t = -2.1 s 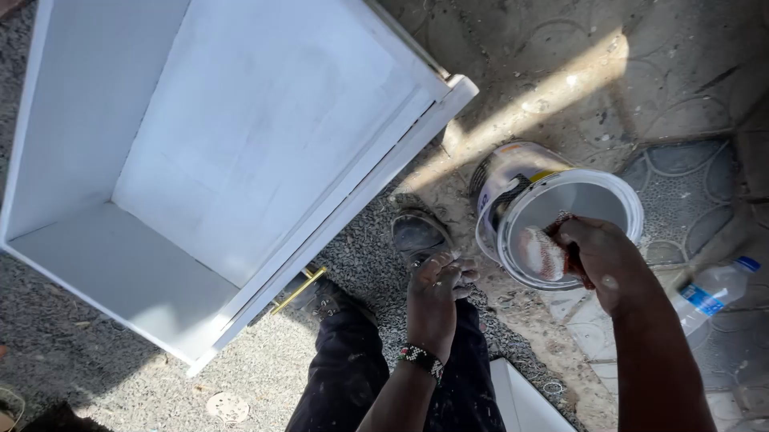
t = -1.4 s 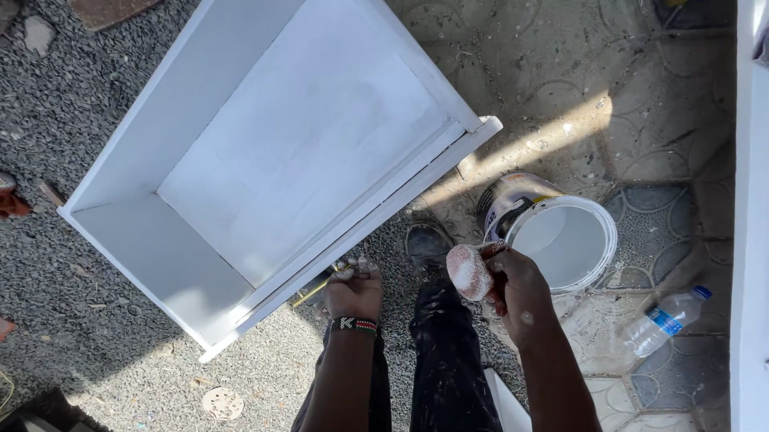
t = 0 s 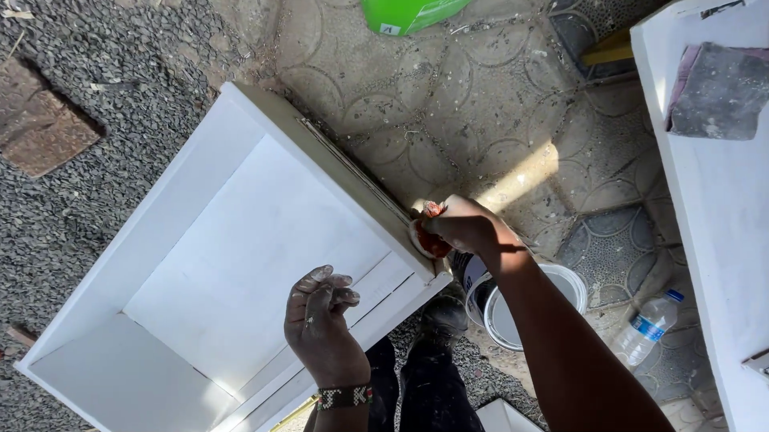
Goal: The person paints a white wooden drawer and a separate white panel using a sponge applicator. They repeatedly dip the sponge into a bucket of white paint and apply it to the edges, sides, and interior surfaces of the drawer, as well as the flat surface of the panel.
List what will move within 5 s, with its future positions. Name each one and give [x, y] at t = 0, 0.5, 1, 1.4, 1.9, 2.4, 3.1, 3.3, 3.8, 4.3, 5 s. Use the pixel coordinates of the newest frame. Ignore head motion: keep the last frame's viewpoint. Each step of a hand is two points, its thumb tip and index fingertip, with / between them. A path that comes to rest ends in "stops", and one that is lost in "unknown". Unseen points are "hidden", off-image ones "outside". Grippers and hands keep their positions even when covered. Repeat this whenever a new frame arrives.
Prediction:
orange paint-covered sponge applicator: [429, 234] [425, 234] [375, 187] [285, 128] [417, 250] [260, 103] [289, 128] [372, 201] [423, 272] [431, 267] [462, 272]
left hand: [327, 290]/[331, 276] [291, 234]/[295, 222] [288, 236]/[295, 221] [292, 242]/[308, 226] [299, 244]/[315, 230] [291, 242]/[304, 220] [287, 243]/[299, 224] [284, 242]/[294, 224] [293, 237]/[305, 221] [276, 251]/[292, 232] [271, 255]/[286, 233]
right hand: [420, 224]/[438, 226] [414, 218]/[431, 247] [383, 195]/[371, 205] [296, 127]/[283, 129] [422, 242]/[414, 263] [249, 95]/[257, 102] [292, 112]/[288, 120] [382, 186]/[370, 192] [413, 261]/[433, 279] [429, 266]/[427, 263] [455, 263]/[442, 271]

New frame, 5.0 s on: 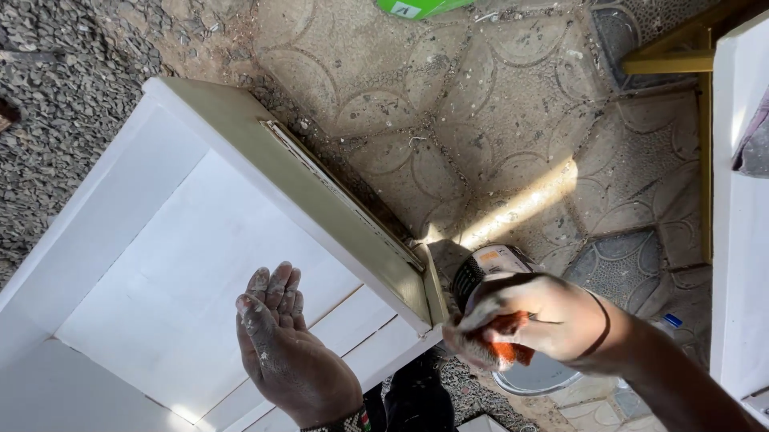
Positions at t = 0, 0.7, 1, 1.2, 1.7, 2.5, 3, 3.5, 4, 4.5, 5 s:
orange paint-covered sponge applicator: [490, 340] [459, 376] [544, 391] [554, 371] [603, 330] [650, 219] [585, 217] [526, 178] [551, 196] [560, 215] [544, 235]
open can of white paint: [517, 312] [517, 312] [517, 312] [517, 312] [525, 323] [551, 172] stops
left hand: [244, 311]/[265, 273] [277, 313]/[293, 282] [440, 405]/[456, 398] [526, 382]/[511, 422] [514, 370]/[485, 343] [547, 306]/[504, 257] [503, 361]/[484, 305] [441, 240]/[440, 218] [443, 248]/[462, 264] [428, 263]/[444, 271] [468, 216]/[488, 208]
right hand: [483, 329]/[464, 334] [472, 363]/[448, 338] [553, 384]/[546, 381] [567, 372]/[568, 360] [619, 339]/[634, 334] [666, 230]/[708, 210] [593, 215]/[581, 212] [519, 171]/[525, 175] [558, 186]/[543, 190] [571, 202]/[578, 215] [540, 231]/[528, 224]

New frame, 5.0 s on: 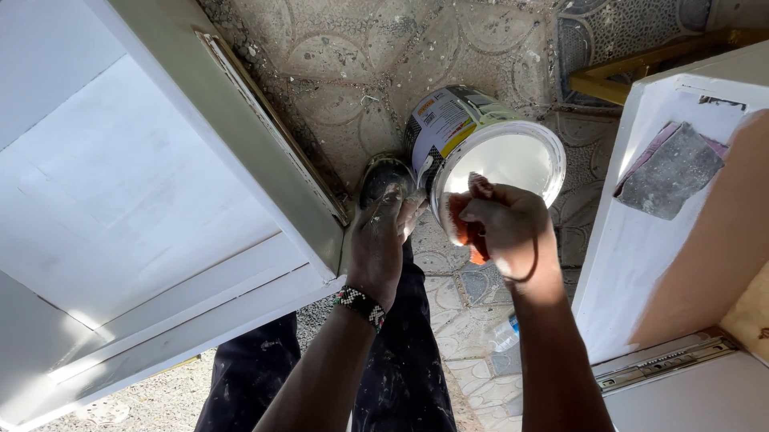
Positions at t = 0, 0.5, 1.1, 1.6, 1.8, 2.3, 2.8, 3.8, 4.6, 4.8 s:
orange paint-covered sponge applicator: [464, 220] [460, 208] [476, 172] [466, 166] [473, 173] [468, 201] [374, 218] [293, 168] outside [241, 85]
left hand: [401, 189]/[422, 185] [403, 193]/[415, 186] [403, 182]/[423, 181] [387, 176]/[394, 171] [401, 179]/[409, 171] [404, 185]/[419, 182] [230, 69]/[256, 58] [113, 142]/[149, 143] [128, 140]/[166, 138] [113, 137]/[152, 131]
right hand: [461, 215]/[454, 207] [456, 202]/[454, 199] [474, 172]/[481, 165] [458, 157]/[461, 148] [470, 163]/[469, 159] [479, 184]/[472, 178] [384, 214]/[368, 210] [310, 172]/[282, 154] outside [245, 77]/[256, 99]

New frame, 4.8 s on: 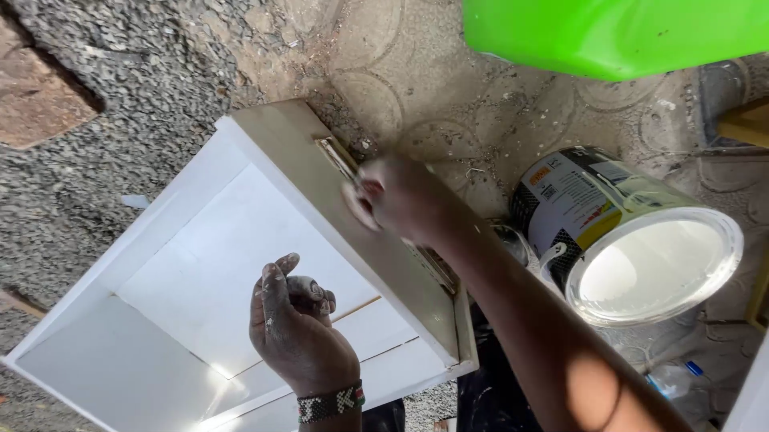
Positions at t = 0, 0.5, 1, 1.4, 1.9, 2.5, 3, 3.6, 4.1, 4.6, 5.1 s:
orange paint-covered sponge applicator: [363, 200] [328, 164] [227, 100] [450, 328] [364, 289] [412, 336] [244, 95] [517, 361] [406, 356] [480, 301] [472, 315]
left hand: [271, 273]/[298, 261] [272, 276]/[296, 262] [262, 286]/[288, 273] [267, 288]/[292, 277] [278, 306]/[305, 301] [284, 315]/[311, 317] [296, 320]/[325, 317] [307, 332]/[333, 331] [273, 403]/[303, 417] [494, 410]/[495, 353] [566, 355]/[543, 336]
right hand: [365, 192]/[377, 213] [345, 156]/[339, 162] [232, 85]/[225, 96] [459, 327]/[446, 326] [362, 309]/[362, 301] [419, 354]/[399, 334] [262, 136]/[238, 114] [521, 362]/[530, 327] [418, 367]/[423, 350] [488, 298]/[484, 275] [453, 300]/[472, 298]

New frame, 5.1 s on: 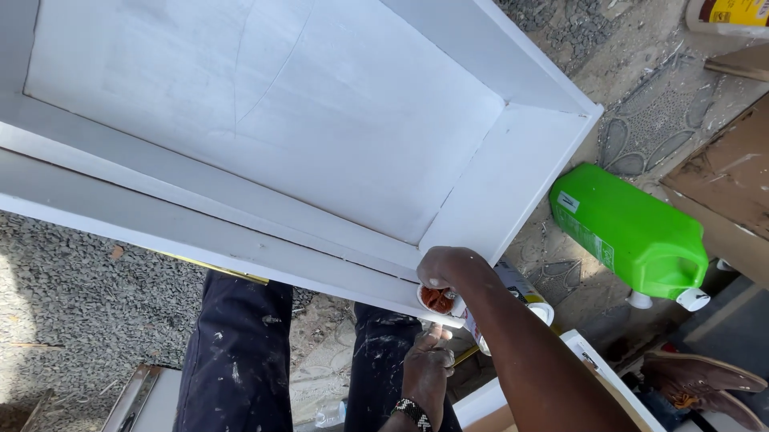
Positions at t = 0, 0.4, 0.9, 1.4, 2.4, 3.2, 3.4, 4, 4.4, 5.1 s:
orange paint-covered sponge applicator: [436, 299] [441, 298] [483, 343] [412, 339] [472, 351] [494, 352] [489, 315] [493, 325] [469, 332] [428, 273]
left hand: [451, 354]/[443, 338] [455, 352]/[441, 326] [423, 358]/[430, 334] [397, 317]/[417, 330] [482, 391]/[489, 391] [479, 379]/[473, 388] [456, 362]/[450, 343] [452, 354]/[453, 331] [483, 355]/[493, 357] [519, 264]/[530, 271]
right hand: [436, 282]/[444, 290] [443, 282]/[444, 289] [483, 339]/[483, 335] [398, 334]/[425, 324] [481, 359]/[473, 349] [502, 356]/[499, 345] [486, 323]/[484, 329] [512, 363]/[479, 333] [478, 328]/[476, 332] [434, 270]/[427, 269]

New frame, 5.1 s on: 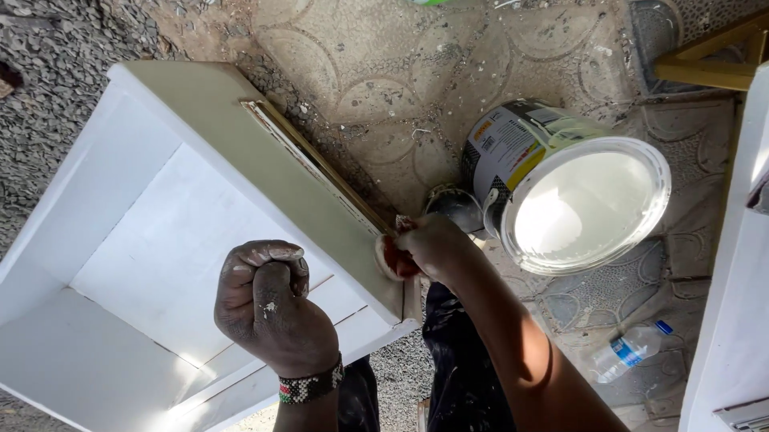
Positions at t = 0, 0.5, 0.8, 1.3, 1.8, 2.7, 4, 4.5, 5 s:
orange paint-covered sponge applicator: [396, 256] [400, 256] [423, 267] [415, 281] [370, 243] [174, 78] [379, 238] [415, 263] [431, 292]
left hand: [284, 271]/[299, 262] [257, 276]/[271, 269] [257, 276]/[269, 268] [250, 272]/[261, 264] [241, 272]/[250, 265] [270, 283]/[272, 284] [252, 277]/[254, 277] [247, 278]/[251, 282] [230, 285]/[235, 288]
right hand: [399, 246]/[393, 252] [405, 241]/[411, 252] [430, 253]/[424, 249] [410, 263]/[410, 248] [377, 235]/[371, 267] [165, 55]/[177, 76] [396, 229]/[384, 249] [430, 272]/[414, 281] [434, 290]/[427, 296]

